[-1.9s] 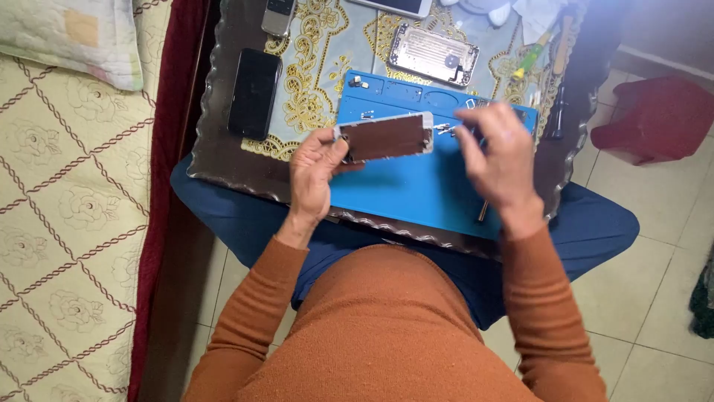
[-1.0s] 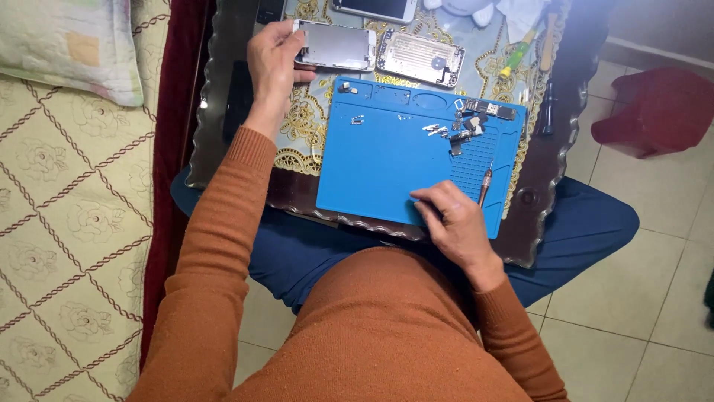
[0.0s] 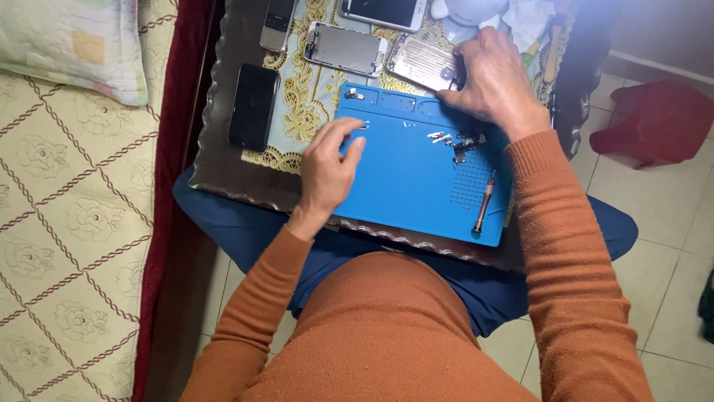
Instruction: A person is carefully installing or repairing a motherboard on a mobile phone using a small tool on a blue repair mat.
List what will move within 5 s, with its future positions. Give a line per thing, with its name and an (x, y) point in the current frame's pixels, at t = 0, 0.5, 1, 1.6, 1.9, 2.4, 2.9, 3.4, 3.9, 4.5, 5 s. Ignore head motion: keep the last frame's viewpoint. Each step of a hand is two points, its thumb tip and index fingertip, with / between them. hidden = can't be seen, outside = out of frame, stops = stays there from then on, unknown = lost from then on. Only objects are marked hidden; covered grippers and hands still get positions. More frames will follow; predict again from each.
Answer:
silver phone back housing: (427, 65) (405, 156) (389, 184) (391, 183) (392, 182) (392, 181) (393, 185) (394, 186) (401, 187) stops
copper precision screwdriver: (485, 203) (485, 203) (485, 203) (485, 203) (485, 203) (485, 203) (485, 203) (485, 203) (485, 203) (485, 203) (462, 200)
left hand: (359, 139)/(360, 122) (387, 183)/(384, 171) (377, 172)/(379, 172) (380, 174)/(379, 176) (381, 173)/(378, 179) (380, 172)/(377, 177) (382, 176)/(379, 180) (391, 177)/(373, 183) (380, 175)/(372, 183) (387, 182)/(381, 173) (383, 184)/(380, 174)
right hand: (442, 93)/(462, 49) (413, 195)/(438, 158) (400, 225)/(412, 208) (407, 223)/(412, 213) (410, 220)/(412, 211) (407, 222)/(412, 212) (413, 214)/(418, 214) (426, 207)/(429, 206) (483, 153)/(486, 133) (482, 151)/(483, 143) (459, 188)/(462, 180)

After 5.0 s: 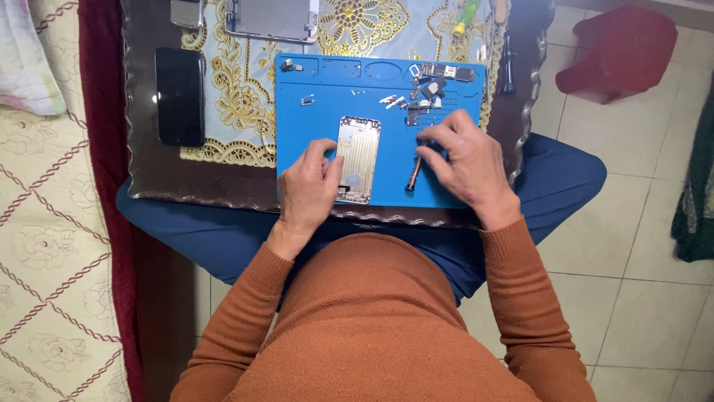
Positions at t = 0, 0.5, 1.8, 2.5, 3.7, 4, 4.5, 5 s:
black flex cable assembly: (418, 109) (413, 110) (359, 138) (349, 133) (352, 129) (355, 131) stops
left hand: (341, 157)/(336, 147) (340, 158)/(334, 147) (371, 159)/(351, 125) (361, 157)/(356, 144) (348, 142)/(345, 133) (355, 143)/(346, 129) (352, 141)/(344, 135) (354, 143)/(347, 137)
right hand: (421, 150)/(424, 142) (405, 123)/(416, 122) (383, 156)/(391, 142) (379, 164)/(384, 153) (384, 162)/(386, 155) (374, 146)/(378, 134) (369, 133)/(372, 119) (369, 138)/(370, 115)

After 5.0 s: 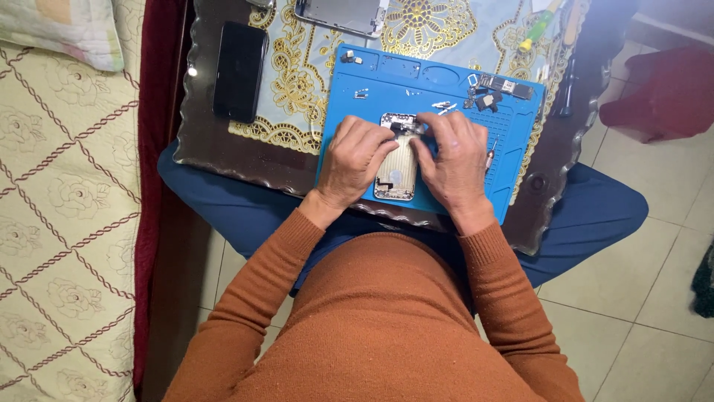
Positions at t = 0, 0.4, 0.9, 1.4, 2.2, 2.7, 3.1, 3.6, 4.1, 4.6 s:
silver phone back housing: (397, 157) (397, 157) (395, 154) (401, 143) stops
black flex cable assembly: (406, 130) (465, 121) (480, 121) (473, 122) stops
metal tweezers: hidden hidden hidden hidden hidden (567, 129) (509, 172) (498, 136) (435, 101) (433, 101)
left hand: (399, 142)/(393, 135) (393, 148)/(388, 139) (390, 174)/(374, 161) (407, 162)/(393, 161) (401, 165)/(394, 166) (403, 165)/(401, 158) (414, 166)/(421, 144) (385, 162)/(387, 142) (384, 161)/(386, 149) (383, 161)/(385, 150)
right hand: (411, 140)/(418, 117) (469, 132)/(477, 117) (489, 128)/(495, 111) (545, 158)/(553, 155) (541, 112)/(547, 111) (580, 150)/(591, 147) (518, 172)/(519, 171) (473, 126)/(475, 127) (422, 96)/(420, 94) (419, 94)/(418, 94)

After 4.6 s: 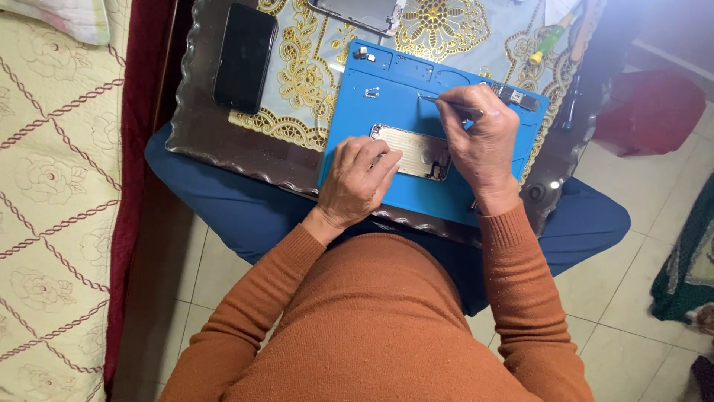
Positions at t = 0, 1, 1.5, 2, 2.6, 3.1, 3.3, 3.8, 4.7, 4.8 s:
silver phone back housing: (409, 152) (403, 152) (398, 164) (400, 164) (409, 150) (408, 153) stops
metal tweezers: (455, 106) (484, 154) (493, 165) (497, 168) (497, 169) (493, 171) (482, 170) (455, 160) (450, 142) (450, 142)
tiny metal bracket: (418, 95) hidden hidden hidden hidden hidden hidden hidden (414, 131) (415, 131)
left hand: (397, 163)/(399, 152) (401, 173)/(384, 131) (366, 167)/(373, 167) (367, 177)/(364, 180) (424, 189)/(417, 191) (403, 167)/(395, 167) (401, 168)/(401, 170) (400, 166)/(399, 167) (399, 170)/(391, 172) (399, 170)/(391, 172)
right hand: (441, 98)/(441, 98) (473, 145)/(473, 144) (483, 154)/(485, 154) (487, 157)/(489, 157) (487, 159)/(490, 158) (481, 162)/(484, 160) (467, 159)/(468, 158) (442, 154)/(442, 154) (437, 137)/(434, 139) (437, 137)/(435, 139)

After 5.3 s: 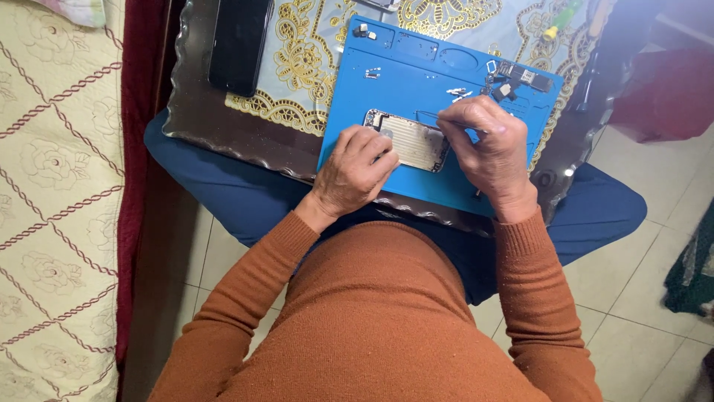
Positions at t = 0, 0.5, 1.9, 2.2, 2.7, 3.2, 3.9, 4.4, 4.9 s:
metal tweezers: (455, 121) (462, 130) (480, 139) (462, 137) (437, 131) stops
left hand: (397, 154)/(389, 158) (398, 152)/(396, 156) (417, 154)/(403, 154) (407, 151)/(401, 146) (396, 126)/(393, 117) (394, 124)/(393, 116) (394, 125)/(392, 116) (396, 123)/(393, 115) (401, 118)/(397, 115)
right hand: (441, 116)/(438, 117) (450, 123)/(450, 126) (466, 129)/(466, 130) (450, 130)/(449, 130) (429, 124)/(427, 123) stops

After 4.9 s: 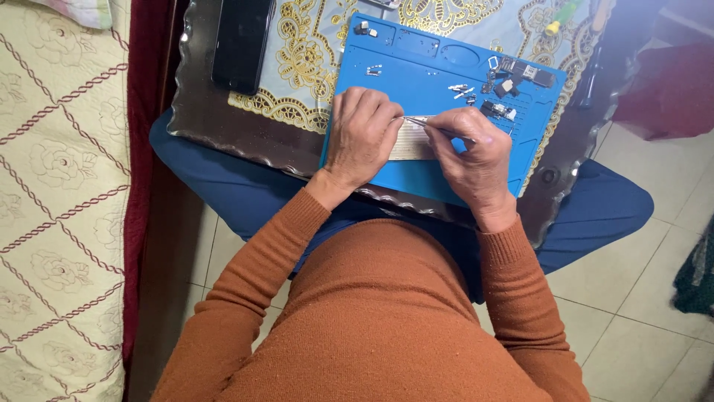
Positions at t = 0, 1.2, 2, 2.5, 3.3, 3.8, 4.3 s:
metal tweezers: (440, 128) (527, 151) (531, 144) stops
left hand: (403, 117)/(399, 114) (379, 124)/(382, 121) (422, 98)/(427, 70) (421, 101)/(426, 73) (395, 116)/(395, 100) (396, 117)/(397, 101) (414, 101)/(419, 75)
right hand: (428, 123)/(426, 121) (528, 182)/(513, 152) (490, 201)/(482, 188) (502, 174)/(502, 164) (506, 166)/(503, 160) (506, 166)/(503, 163) (502, 170)/(506, 167)

